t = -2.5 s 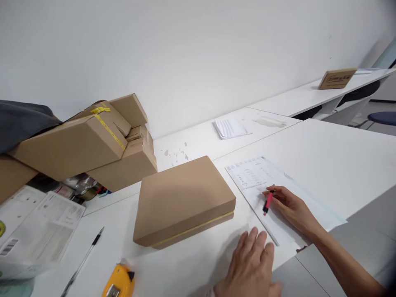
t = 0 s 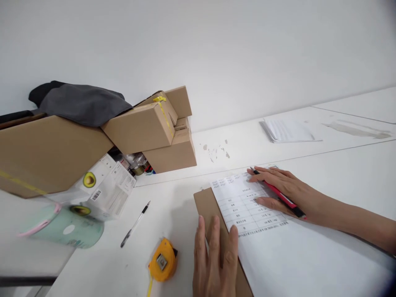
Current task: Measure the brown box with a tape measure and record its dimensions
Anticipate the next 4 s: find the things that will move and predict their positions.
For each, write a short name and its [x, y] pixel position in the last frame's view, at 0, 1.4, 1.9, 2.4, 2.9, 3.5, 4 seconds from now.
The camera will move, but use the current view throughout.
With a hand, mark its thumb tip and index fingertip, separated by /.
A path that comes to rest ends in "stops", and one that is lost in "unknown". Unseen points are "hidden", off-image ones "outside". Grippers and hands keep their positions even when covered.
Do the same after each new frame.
printed paper form: [291, 239] [311, 249] stops
red and black pen: [280, 195] [286, 172] stops
left hand: [242, 270]/[234, 228] [302, 266]/[269, 209] [302, 264]/[270, 209] [302, 265]/[271, 209] [300, 260]/[270, 209] stops
right hand: [260, 201]/[249, 181] [247, 182]/[260, 189] [248, 187]/[262, 191] [249, 187]/[263, 191] [249, 188]/[264, 190] [251, 184]/[264, 189] [253, 186]/[265, 191]

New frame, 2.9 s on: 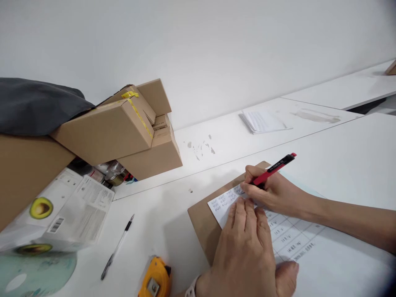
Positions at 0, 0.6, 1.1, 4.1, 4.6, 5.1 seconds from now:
printed paper form: [303, 243] [303, 243] [303, 243] hidden outside outside
red and black pen: [270, 170] [273, 170] [272, 169] hidden [332, 196] [338, 209]
yellow tape measure: [155, 280] [155, 280] [155, 280] [155, 282] [184, 296] outside
left hand: [299, 262]/[262, 208] [300, 264]/[263, 209] [300, 264]/[263, 209] outside/[151, 272] unknown

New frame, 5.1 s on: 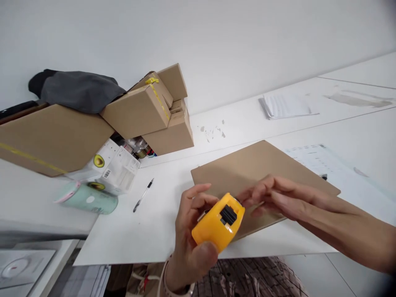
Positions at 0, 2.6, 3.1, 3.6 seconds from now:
flat brown cardboard box: [260, 175] [260, 175] [236, 190] [247, 179]
yellow tape measure: [218, 224] [187, 259] [229, 280] [261, 264]
left hand: [208, 242]/[205, 188] [179, 266]/[189, 225] outside/[226, 240] [260, 278]/[263, 249]
right hand: [274, 193]/[255, 199] [274, 157]/[275, 159] [266, 159]/[261, 163] [260, 153]/[253, 157]

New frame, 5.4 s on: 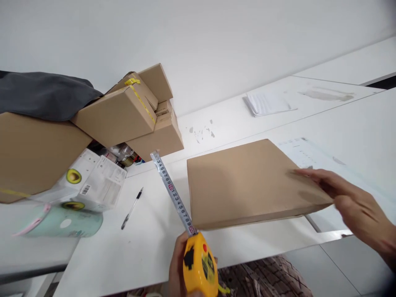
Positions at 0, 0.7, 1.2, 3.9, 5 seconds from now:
flat brown cardboard box: [251, 183] [234, 155] [235, 151] [225, 161] [225, 161]
red and black pen: [306, 189] [306, 189] [306, 189] [306, 189] [324, 172]
yellow tape measure: [200, 267] [189, 184] [253, 226] [222, 256] [160, 228]
left hand: [192, 271]/[191, 227] [200, 188]/[184, 168] [273, 248]/[253, 205] [224, 267]/[205, 229] [295, 215]/[277, 201]
right hand: [327, 185]/[297, 173] [233, 119]/[241, 131] [231, 104]/[239, 126] [268, 216]/[272, 227] [317, 178]/[316, 170]

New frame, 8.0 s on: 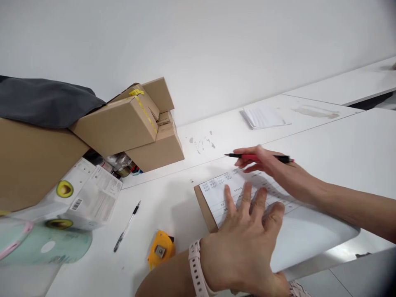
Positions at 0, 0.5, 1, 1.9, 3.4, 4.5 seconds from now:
red and black pen: [259, 158] hidden hidden [264, 155] stops
left hand: [288, 289]/[283, 205] [295, 234]/[256, 191] [291, 239]/[260, 193] [287, 233]/[260, 193] [285, 232]/[260, 193] [288, 234]/[260, 194]

